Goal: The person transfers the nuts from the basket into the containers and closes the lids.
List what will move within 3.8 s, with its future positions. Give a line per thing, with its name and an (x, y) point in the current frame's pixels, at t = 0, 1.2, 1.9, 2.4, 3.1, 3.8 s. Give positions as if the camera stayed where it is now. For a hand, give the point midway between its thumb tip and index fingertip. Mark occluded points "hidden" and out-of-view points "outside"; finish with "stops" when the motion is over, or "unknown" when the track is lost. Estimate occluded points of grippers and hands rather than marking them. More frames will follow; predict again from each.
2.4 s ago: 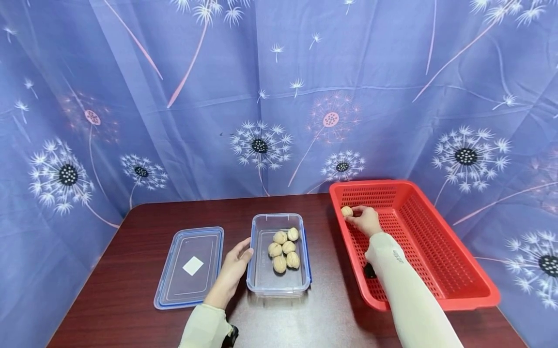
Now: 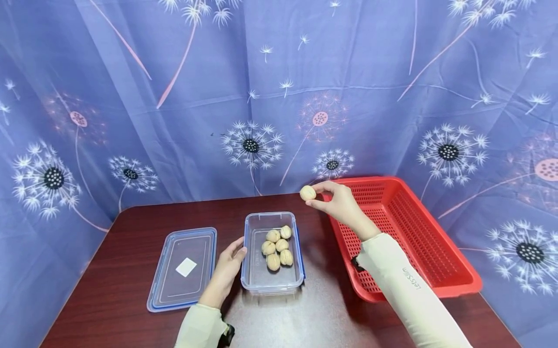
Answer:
walnut: (307, 193) (288, 239) (284, 259) (287, 273) stops
right hand: (311, 197) (292, 242) (288, 262) (290, 261) (306, 248) (312, 234)

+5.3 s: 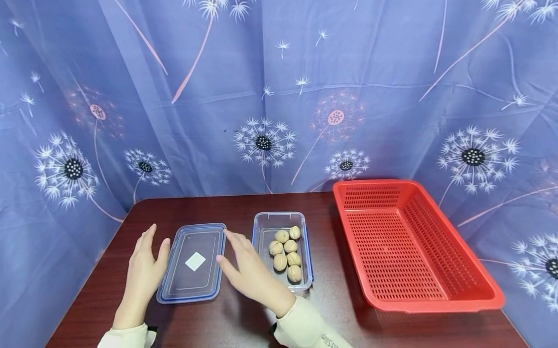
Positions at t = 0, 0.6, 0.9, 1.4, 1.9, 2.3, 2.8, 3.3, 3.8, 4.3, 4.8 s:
clear plastic lid with blue rim: (194, 262) (194, 262) (194, 262) (194, 262) (193, 263) (192, 263) (192, 256) (201, 240) (220, 227) (246, 216) (255, 212)
left hand: (163, 233) (162, 241) (166, 246) (172, 251) (172, 252) (170, 252) (171, 246) (176, 232) (193, 218) (217, 211) (226, 206)
right hand: (224, 242) (209, 260) (212, 259) (218, 258) (215, 260) (214, 259) (214, 255) (224, 240) (245, 225) (272, 210) (286, 198)

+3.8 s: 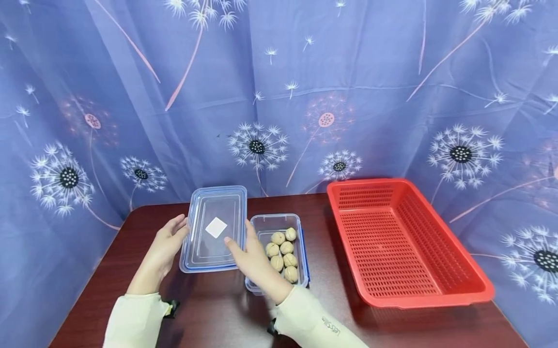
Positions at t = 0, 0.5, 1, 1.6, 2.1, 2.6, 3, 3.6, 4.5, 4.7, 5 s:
clear plastic lid with blue rim: (214, 229) (240, 218) (249, 214) (250, 209) (252, 205) (254, 203) (259, 218) (265, 241) (275, 247) stops
left hand: (189, 221) (212, 215) (221, 209) (220, 204) (223, 200) (222, 201) (233, 204) (244, 225) (255, 232) stops
right hand: (240, 227) (266, 212) (280, 199) (283, 194) (285, 193) (292, 194) (290, 202) (291, 224) (293, 233) stops

